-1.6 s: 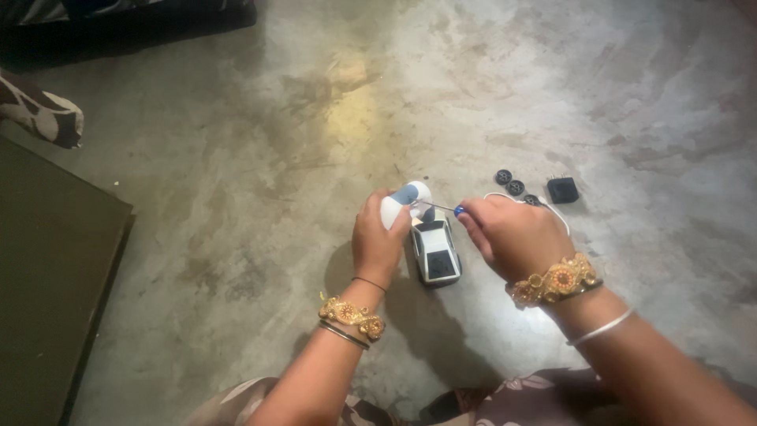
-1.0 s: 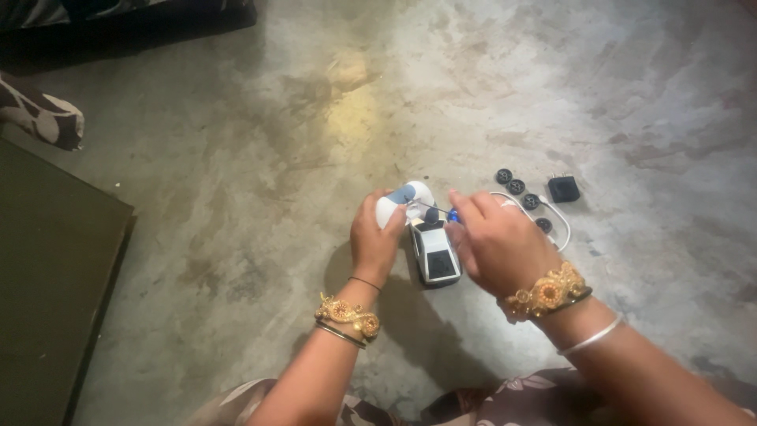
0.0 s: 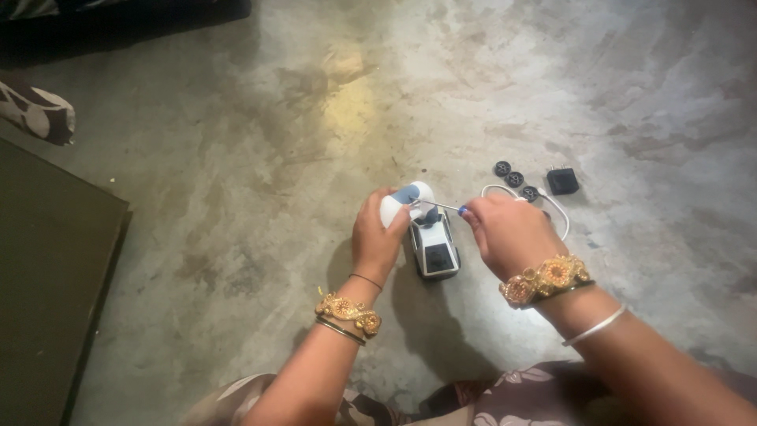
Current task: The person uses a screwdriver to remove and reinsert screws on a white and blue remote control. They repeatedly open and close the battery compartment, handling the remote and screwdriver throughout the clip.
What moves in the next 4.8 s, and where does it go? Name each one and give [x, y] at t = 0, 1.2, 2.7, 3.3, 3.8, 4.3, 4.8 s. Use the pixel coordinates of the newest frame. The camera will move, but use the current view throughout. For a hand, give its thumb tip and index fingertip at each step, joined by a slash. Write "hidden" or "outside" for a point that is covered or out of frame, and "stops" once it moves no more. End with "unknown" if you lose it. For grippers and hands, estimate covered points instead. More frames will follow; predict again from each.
white and blue remote control: [406, 202] [420, 206] [424, 208] [400, 193] [396, 192] stops
blue-handled screwdriver: [460, 211] [469, 210] [453, 214] [454, 200] [439, 210] [441, 222] [443, 211]
left hand: [406, 207]/[392, 190] [407, 205]/[409, 194] [417, 209]/[414, 196] [400, 195]/[384, 179] stops
right hand: [466, 215]/[470, 216] [467, 217]/[474, 210] [459, 229]/[464, 217] [449, 206]/[466, 207] [443, 222]/[452, 217] [443, 215]/[441, 223] [441, 214]/[445, 207]

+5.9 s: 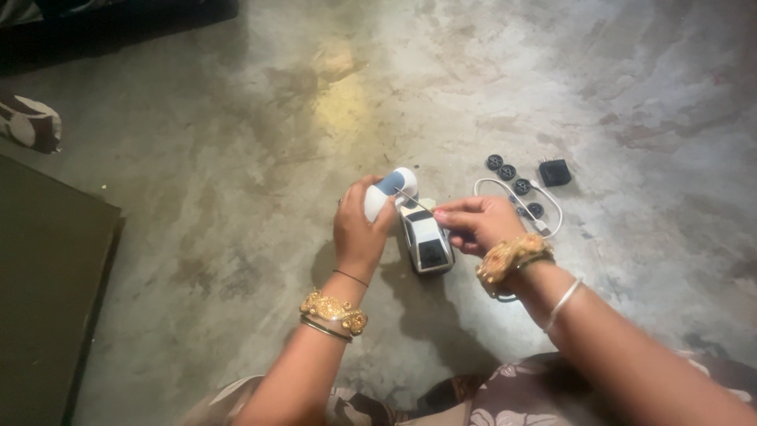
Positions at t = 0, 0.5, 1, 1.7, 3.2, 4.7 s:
white and blue remote control: [390, 192] [392, 192] [395, 195] [387, 189] [431, 183] [450, 182]
blue-handled screwdriver: [431, 213] [425, 206] [439, 218] [472, 207] [468, 170] hidden
left hand: [390, 200]/[377, 179] [392, 200]/[376, 181] [394, 202]/[380, 181] [388, 197]/[370, 178] [428, 201]/[391, 152] [372, 169]/[368, 162]
right hand: [441, 217]/[438, 215] [443, 224]/[434, 212] [444, 216]/[441, 214] [463, 210]/[449, 197] [442, 220]/[450, 199] [459, 203]/[484, 182]

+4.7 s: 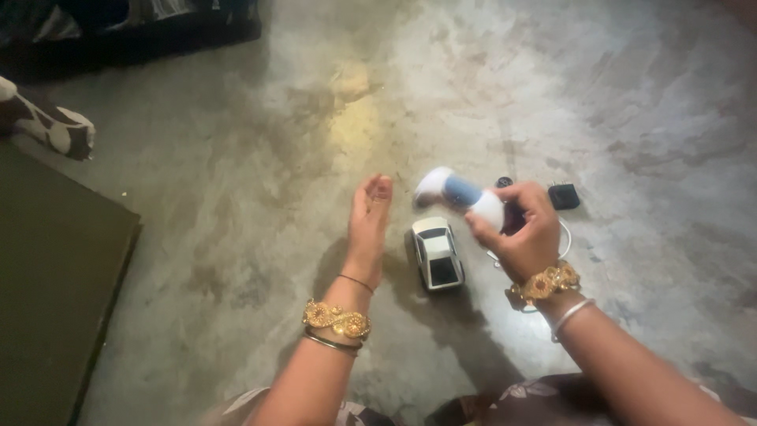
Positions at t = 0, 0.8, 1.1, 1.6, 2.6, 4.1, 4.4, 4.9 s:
white and blue remote control: [461, 196] [456, 221] [457, 221] [438, 215] [416, 205] [411, 207] [410, 207] [404, 206]
blue-handled screwdriver: hidden [480, 183] [482, 183] [501, 192] [445, 219] [443, 225] stops
left hand: [385, 182]/[380, 175] [456, 222]/[449, 197] [455, 222]/[449, 199] [434, 214]/[429, 192] [414, 212]/[402, 193] [411, 213]/[400, 195] [410, 214]/[400, 196] [405, 212]/[393, 196]
right hand: [469, 217]/[495, 198] [477, 214]/[470, 211] [477, 214]/[471, 207] [481, 199]/[487, 158] [455, 236]/[454, 225] [451, 237]/[457, 234] [447, 235]/[451, 231] [449, 231]/[447, 236]

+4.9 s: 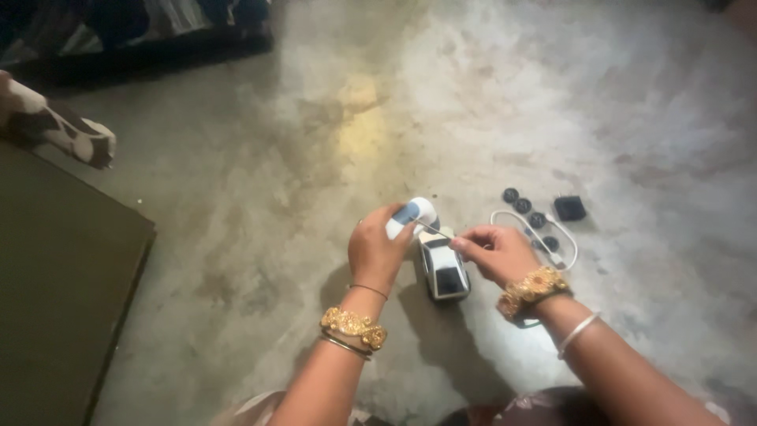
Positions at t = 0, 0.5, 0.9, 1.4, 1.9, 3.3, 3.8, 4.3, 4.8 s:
white and blue remote control: [412, 218] [444, 234] [459, 237] [467, 220] [476, 216] [455, 213] [450, 231] [454, 239] [450, 242]
blue-handled screwdriver: [450, 238] [483, 257] [487, 276] stops
left hand: [413, 224]/[401, 208] [430, 234]/[427, 220] [445, 246]/[444, 228] [456, 231]/[429, 207] [461, 233]/[461, 207] [443, 228]/[440, 207] [441, 246]/[433, 221] [439, 248]/[432, 223] [434, 249]/[430, 223]
right hand: [455, 242]/[453, 248] [487, 260]/[492, 259] [466, 246]/[464, 228] [484, 234]/[493, 214] [487, 229]/[503, 221] [460, 254]/[484, 223] [550, 225]/[542, 215] [535, 248]/[535, 241] [535, 254]/[535, 247]

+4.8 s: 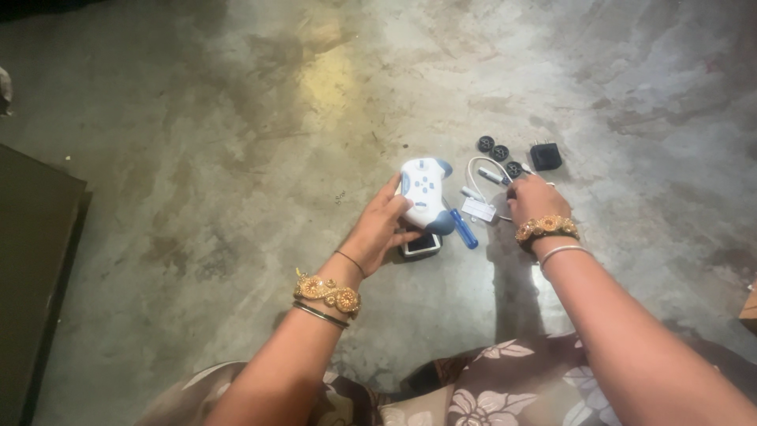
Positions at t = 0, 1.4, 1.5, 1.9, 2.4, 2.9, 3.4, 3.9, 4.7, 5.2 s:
white and blue remote control: [425, 193] [417, 199] [416, 200] [416, 201] [415, 192] [419, 182] [416, 184] [411, 191] [408, 195] [396, 183]
small blue joystick cap: hidden [432, 188] [431, 188] [433, 189] [430, 188] [428, 178] [421, 181] [416, 185] [409, 189] [382, 180]
left hand: [408, 201]/[404, 173] [411, 179]/[411, 178] [414, 177]/[410, 177] [419, 175]/[408, 177] [423, 178]/[400, 178] [421, 184]/[424, 166] [412, 182]/[426, 168] [403, 187]/[416, 175] [398, 187]/[413, 178] [367, 176]/[379, 176]
right hand: [510, 202]/[510, 196] [444, 187]/[432, 180] [444, 186]/[431, 179] [443, 187]/[434, 179] [440, 187]/[433, 178] [438, 186]/[430, 171] [426, 191]/[423, 172] [423, 199]/[419, 173] [416, 197]/[418, 179] [422, 180]/[422, 164]

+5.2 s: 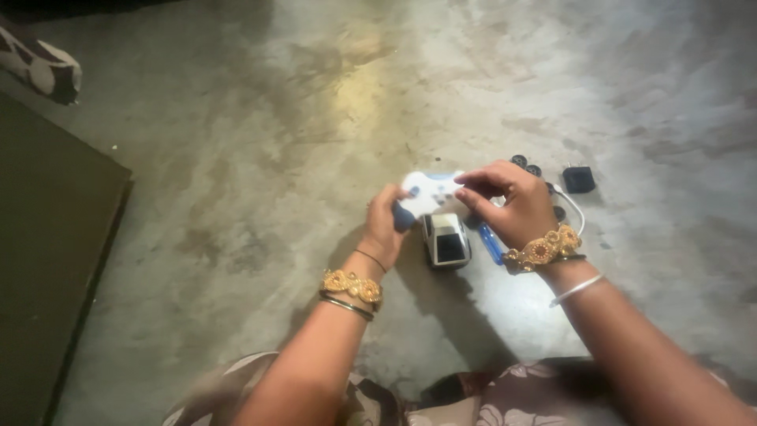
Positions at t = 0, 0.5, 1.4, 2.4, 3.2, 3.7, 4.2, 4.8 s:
white and blue remote control: [427, 194] [355, 163] [359, 162] [446, 205] [446, 210] [448, 210] stops
small blue joystick cap: [414, 191] [330, 169] [338, 167] [438, 199] hidden hidden hidden hidden
left hand: [400, 186]/[411, 186] [321, 176]/[332, 174] [329, 174]/[342, 169] [425, 199]/[435, 201] [435, 206]/[447, 198] [444, 205]/[454, 198] [443, 203]/[455, 206] [442, 205]/[455, 207]
right hand: [458, 192]/[459, 178] [401, 223]/[396, 217] [371, 203]/[375, 198] [462, 202]/[467, 197] [455, 210]/[462, 202] stops

